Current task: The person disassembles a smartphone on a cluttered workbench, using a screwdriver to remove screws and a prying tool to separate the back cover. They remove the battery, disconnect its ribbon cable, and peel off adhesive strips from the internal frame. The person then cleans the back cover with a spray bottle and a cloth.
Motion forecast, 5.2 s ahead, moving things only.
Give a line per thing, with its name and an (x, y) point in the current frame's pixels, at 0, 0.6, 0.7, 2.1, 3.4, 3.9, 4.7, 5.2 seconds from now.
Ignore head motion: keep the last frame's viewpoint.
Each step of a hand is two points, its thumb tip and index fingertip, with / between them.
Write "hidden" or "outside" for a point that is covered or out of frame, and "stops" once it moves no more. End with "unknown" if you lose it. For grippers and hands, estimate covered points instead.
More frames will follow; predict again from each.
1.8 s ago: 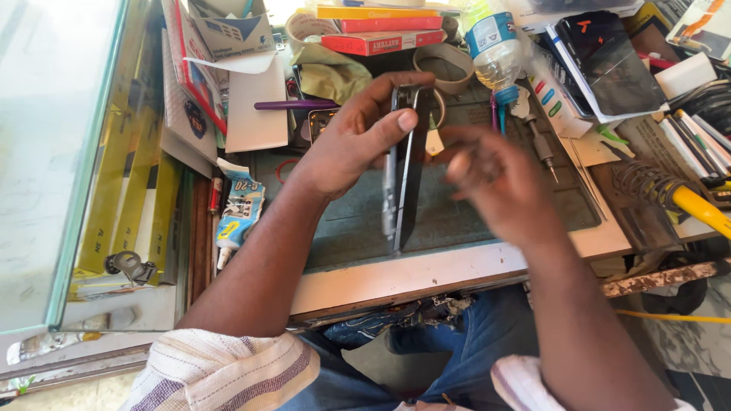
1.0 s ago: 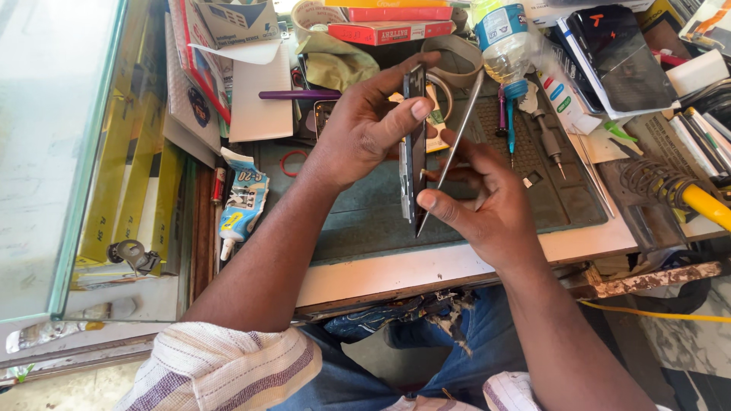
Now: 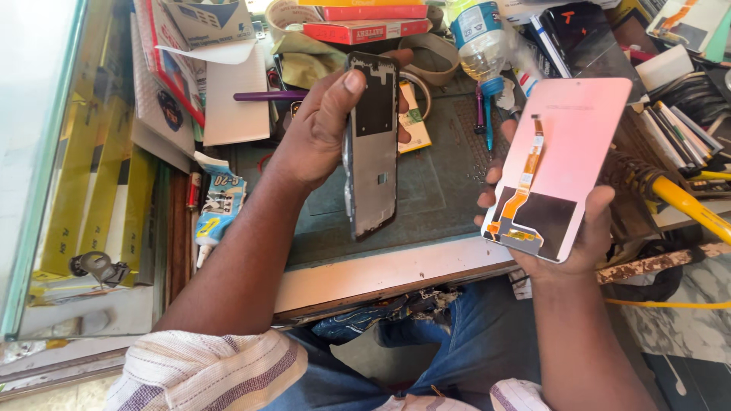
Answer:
black and silver phone mid-frame: (372, 145) (368, 156) (368, 157) (358, 146) (363, 208) stops
phone display panel with ribbon cable: (556, 168) (549, 166) (542, 169) (686, 85) stops
left hand: (353, 75)/(403, 56) (355, 76)/(409, 78) (357, 75)/(407, 81) (330, 62)/(393, 39) (259, 26)/(321, 35) (274, 38)/(324, 35) (345, 124)/(342, 118) (352, 128)/(351, 122)
right hand: (619, 194)/(523, 131) (629, 179)/(501, 160) (611, 190)/(499, 153) (576, 247)/(612, 191) (433, 245)/(402, 166) (434, 243)/(402, 160) (522, 112)/(514, 115) (464, 126)/(463, 117)

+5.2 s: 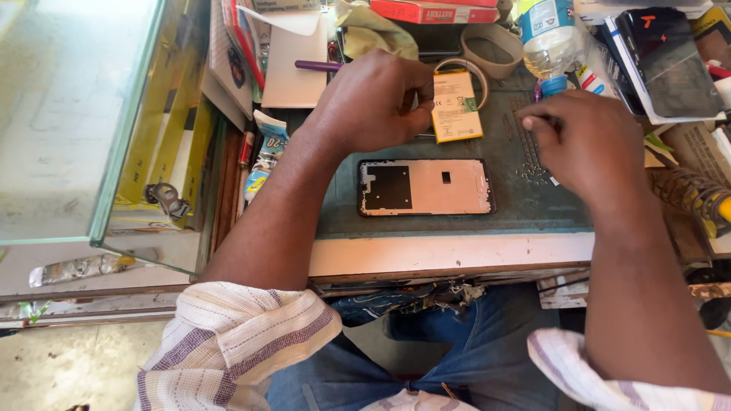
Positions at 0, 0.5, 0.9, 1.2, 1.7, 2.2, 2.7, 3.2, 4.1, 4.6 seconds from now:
black and silver phone mid-frame: (425, 187) (425, 187) (425, 187) (425, 187) (425, 187) (425, 187) (432, 202) (454, 190) (481, 222) (473, 210)
clear spray bottle with white nozzle: hidden hidden hidden hidden hidden hidden hidden outside (528, 324) (606, 330)
left hand: (422, 110)/(422, 104) (428, 104)/(418, 103) (432, 108)/(425, 102) (428, 109)/(424, 100) (435, 125)/(427, 118) (408, 228)/(413, 153) (417, 210)/(415, 160) (445, 162)/(440, 158) (478, 187)/(466, 192) (467, 175)/(464, 182)
right hand: (530, 127)/(530, 118) (517, 137)/(517, 111) (519, 132)/(520, 111) (582, 61)/(602, 59) (628, 191)/(669, 174) (623, 236)/(690, 206) (617, 267)/(713, 223) (601, 312)/outside (512, 342)/(606, 247) (702, 320)/(631, 284)

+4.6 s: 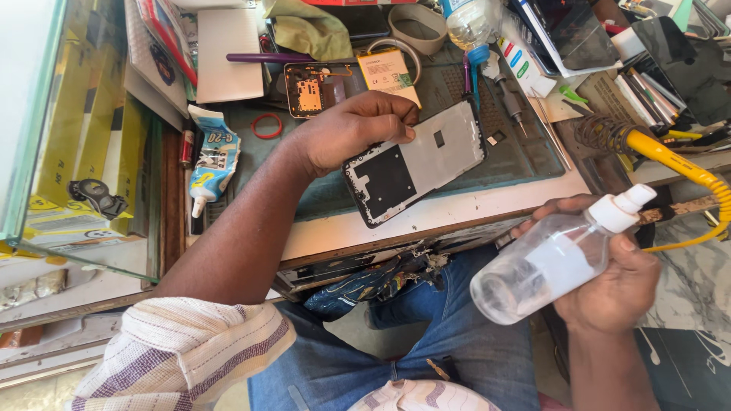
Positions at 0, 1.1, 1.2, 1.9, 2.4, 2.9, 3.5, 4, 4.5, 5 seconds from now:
black and silver phone mid-frame: (416, 164) (422, 175) (426, 181) (429, 190) (428, 189) (426, 186) (425, 184) (413, 215) (413, 221) (414, 213)
clear spray bottle with white nozzle: (552, 260) (504, 262) (500, 260) (503, 267) (497, 272) (471, 282) (440, 295) (514, 271) (513, 273) (513, 291)
left hand: (409, 138)/(408, 146) (420, 149)/(409, 158) (424, 155)/(409, 163) (431, 162)/(418, 174) (429, 162)/(420, 172) (429, 159)/(418, 169) (426, 157)/(414, 165) (421, 179)/(419, 188) (424, 187)/(410, 197) (419, 177)/(427, 180)
right hand: (625, 232)/(566, 215) (524, 226)/(547, 192) (510, 224)/(531, 184) (499, 217)/(514, 189) (492, 224)/(506, 193) (463, 236)/(472, 203) (430, 256)/(435, 216) (498, 219)/(508, 183) (490, 222)/(501, 189) (495, 242)/(505, 207)

